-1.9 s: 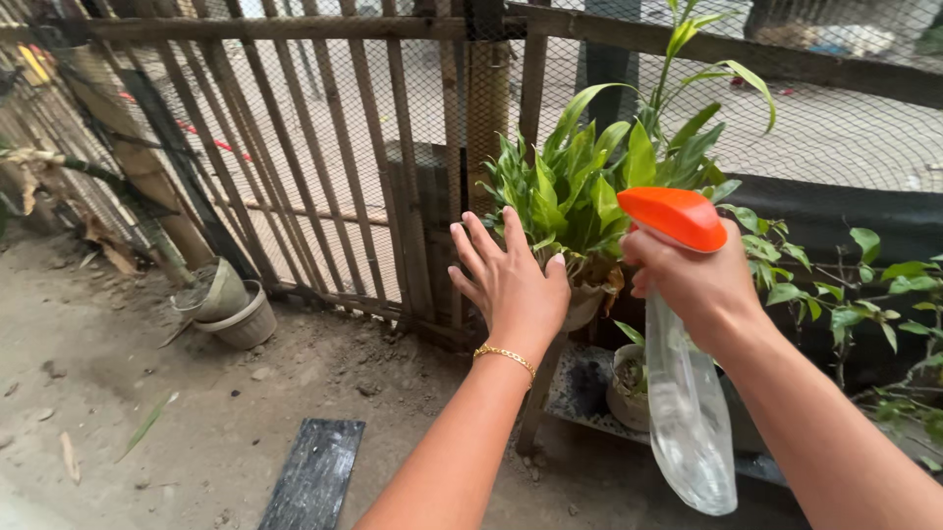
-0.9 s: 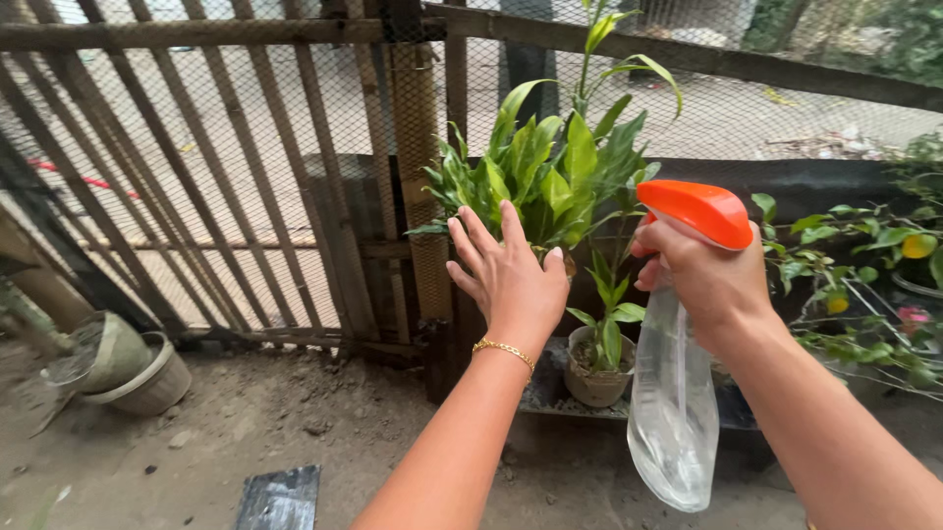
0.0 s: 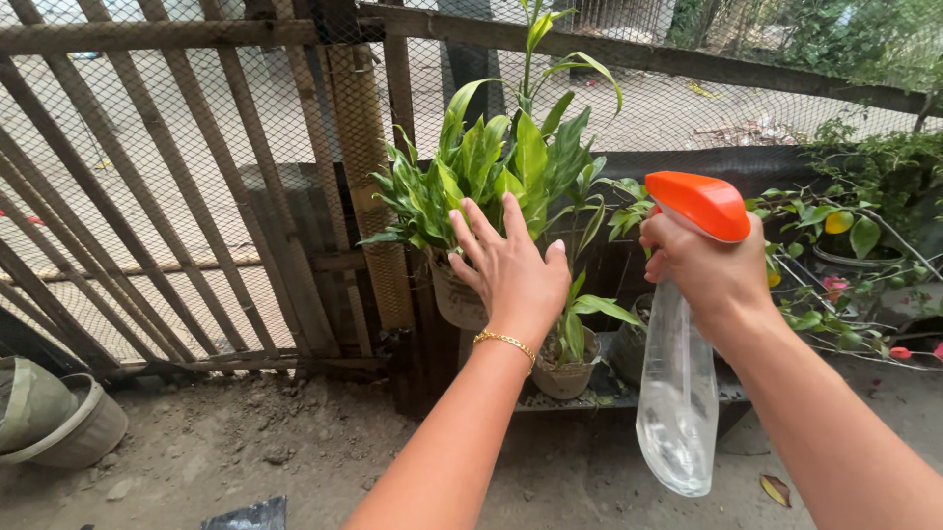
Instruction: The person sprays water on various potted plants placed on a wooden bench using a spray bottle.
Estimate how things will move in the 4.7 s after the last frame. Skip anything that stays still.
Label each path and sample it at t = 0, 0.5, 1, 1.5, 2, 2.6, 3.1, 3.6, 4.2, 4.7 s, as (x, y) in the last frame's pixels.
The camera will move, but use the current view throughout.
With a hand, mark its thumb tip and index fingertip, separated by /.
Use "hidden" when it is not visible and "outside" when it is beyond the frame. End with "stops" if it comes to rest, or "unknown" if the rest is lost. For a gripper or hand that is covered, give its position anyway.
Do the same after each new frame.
clear spray bottle with orange head: (681, 334) (686, 304) (709, 350) (747, 364) (853, 406) outside outside outside outside outside
left hand: (559, 249)/(501, 196) (555, 234)/(499, 182) (584, 254)/(533, 201) (627, 272)/(577, 217) (717, 273)/(670, 220) (837, 276)/(787, 218) (924, 253)/(873, 204) outside outside outside
right hand: (651, 225)/(649, 221) (671, 191)/(670, 186) (686, 233)/(689, 222) (728, 246)/(736, 233) (842, 276)/(841, 278) outside outside outside outside outside

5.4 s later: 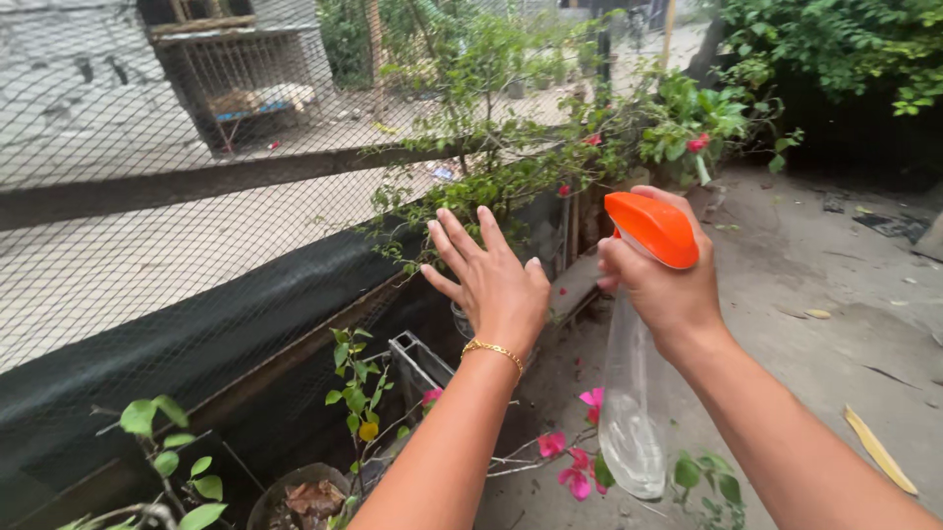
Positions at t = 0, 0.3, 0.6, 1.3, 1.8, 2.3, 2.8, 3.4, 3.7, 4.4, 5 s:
clear spray bottle with orange head: (635, 346) (601, 322) (599, 327) (637, 280) (645, 284) (612, 273) (595, 289) (509, 310) (498, 315) (494, 325) (469, 337)
left hand: (535, 266)/(476, 211) (518, 267)/(459, 218) (511, 258)/(453, 214) (543, 238)/(492, 196) (549, 237)/(498, 198) (601, 236)/(585, 205) (605, 227)/(589, 205) (520, 237)/(499, 234) (512, 234)/(488, 239) (506, 240)/(483, 244) (472, 245)/(449, 257)
right hand: (606, 243)/(630, 191) (572, 233)/(598, 177) (559, 241)/(573, 195) (585, 215)/(588, 172) (588, 223)/(587, 183) (583, 204)/(590, 178) (572, 226)/(567, 198) (607, 233)/(624, 203) (595, 236)/(613, 192) (589, 245)/(607, 197) (572, 255)/(589, 204)

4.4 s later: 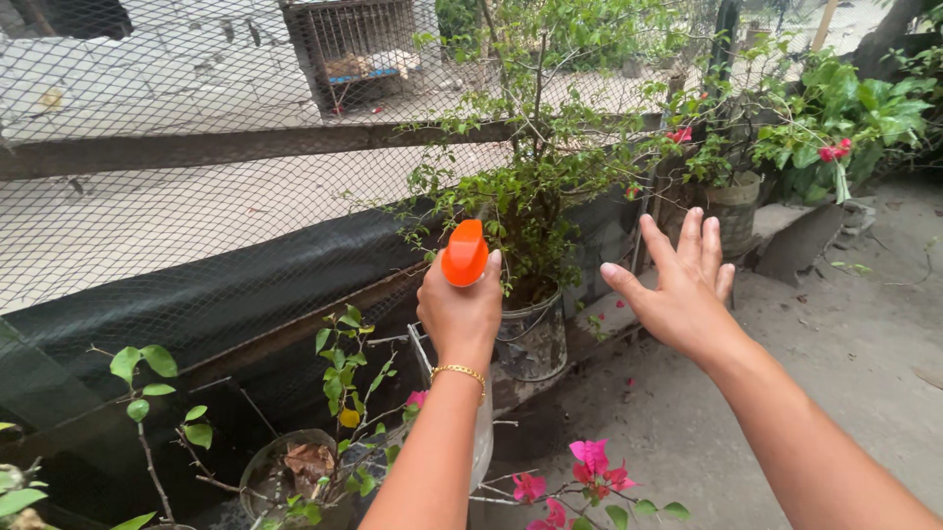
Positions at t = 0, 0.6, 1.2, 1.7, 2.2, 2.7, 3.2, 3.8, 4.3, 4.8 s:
clear spray bottle with orange head: (467, 353) (437, 362) (460, 362) (493, 369) (510, 371) (542, 355) (576, 322) (616, 303) (645, 306) (658, 308)
left hand: (498, 258)/(474, 258) (457, 258)/(432, 267) (492, 269)/(468, 266) (525, 277)/(501, 269) (544, 281)/(518, 273) (582, 267)/(557, 262) (620, 237)/(589, 233) (664, 217)/(632, 217) (693, 213)/(658, 217) (714, 210)/(670, 218)
right hand: (606, 277)/(646, 219) (585, 284)/(622, 224) (602, 287)/(642, 225) (638, 295)/(684, 233) (642, 298)/(687, 237) (657, 285)/(698, 223) (676, 270)/(714, 209) (704, 269)/(740, 210) (727, 277)/(763, 221) (723, 292)/(725, 241)

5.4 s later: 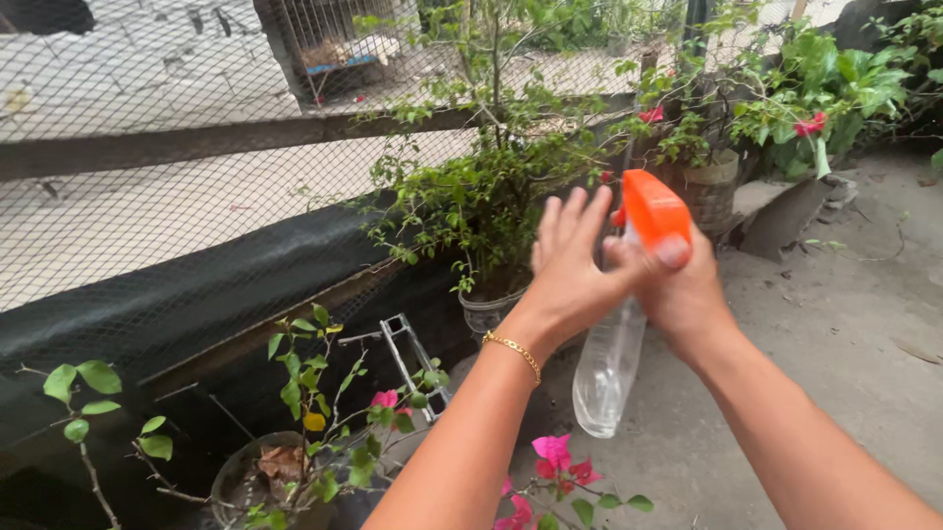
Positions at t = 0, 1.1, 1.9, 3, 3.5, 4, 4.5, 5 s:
clear spray bottle with orange head: (625, 305) (577, 323) (524, 338) (467, 358) (480, 374) (503, 365) (562, 353) (554, 348)
left hand: (664, 266)/(601, 192) (498, 244)/(450, 199) (455, 260)/(406, 213) (414, 275)/(362, 226) (419, 275)/(364, 223) (449, 271)/(395, 216) (495, 262)/(441, 204) (502, 262)/(450, 204)
right hand: (609, 244)/(622, 205) (560, 221)/(567, 209) (507, 233)/(512, 226) (436, 255)/(439, 251) (434, 277)/(442, 264) (472, 262)/(474, 245) (550, 245)/(559, 230) (539, 243)/(549, 227)

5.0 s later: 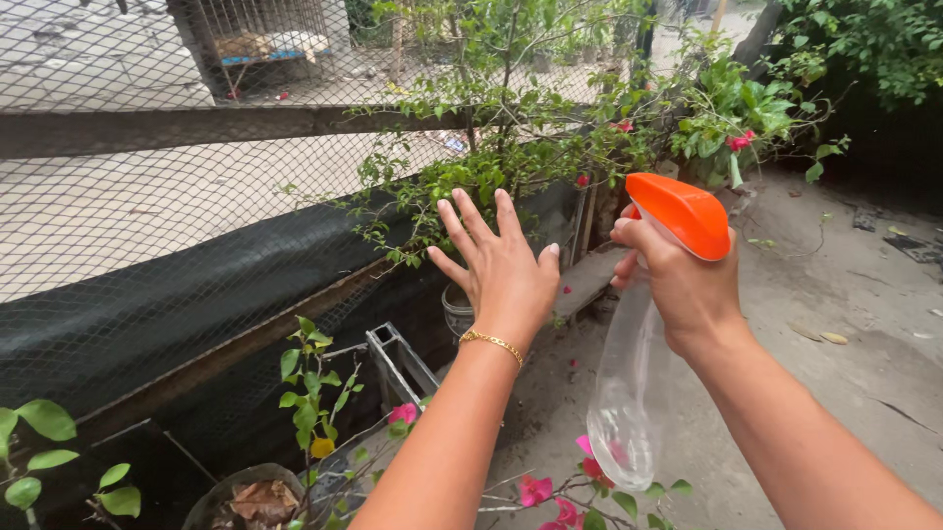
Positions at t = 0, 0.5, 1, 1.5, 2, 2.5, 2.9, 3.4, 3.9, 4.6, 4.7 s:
clear spray bottle with orange head: (641, 333) (605, 350) (616, 380) (660, 324) (732, 283) (762, 273) (769, 281) (774, 293) (739, 312) (720, 332) (718, 334)
left hand: (553, 254)/(496, 194) (524, 269)/(468, 212) (514, 273)/(459, 213) (542, 246)/(479, 192) (606, 228)/(547, 177) (638, 220)/(582, 170) (643, 225)/(589, 175) (638, 240)/(583, 190) (605, 251)/(547, 201) (589, 271)/(524, 222) (584, 273)/(519, 224)
right hand: (622, 228)/(627, 213) (579, 249)/(579, 236) (574, 269)/(575, 264) (628, 218)/(627, 212) (702, 191)/(701, 181) (729, 184)/(727, 175) (737, 189)/(729, 186) (731, 206)/(723, 197) (687, 227)/(679, 216) (660, 244)/(651, 232) (658, 244)/(651, 233)

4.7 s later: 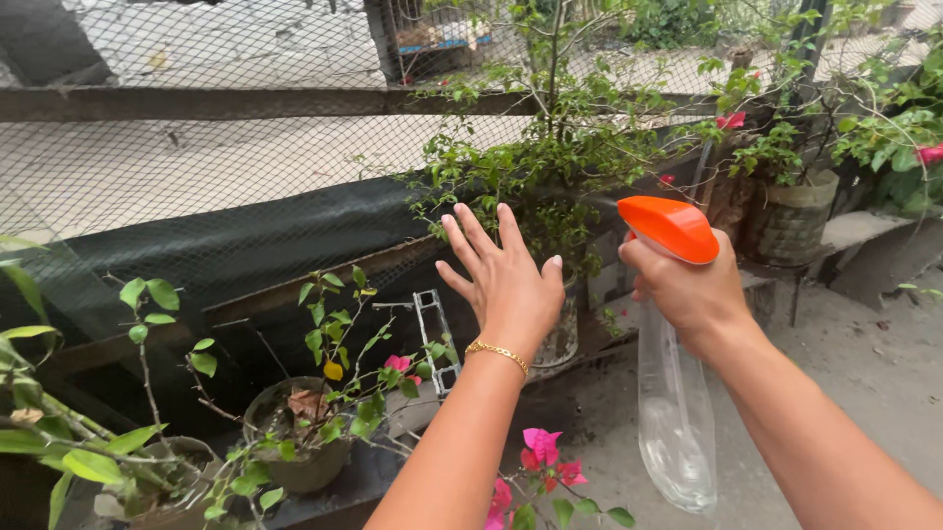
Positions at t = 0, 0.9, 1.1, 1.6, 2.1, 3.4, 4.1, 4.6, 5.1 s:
clear spray bottle with orange head: (672, 355) (638, 323) (645, 329) (667, 328) (728, 326) (817, 350) (870, 343) (866, 323) (843, 333)
left hand: (555, 265)/(498, 207) (521, 274)/(460, 220) unknown
right hand: (625, 247)/(626, 235) (615, 224)/(665, 157) (627, 221)/(667, 165) (649, 226)/(694, 155) (706, 229)/(745, 150) (764, 256)/(768, 190) (815, 259)/(816, 195) (823, 241)/(825, 178) (817, 246)/(831, 185)

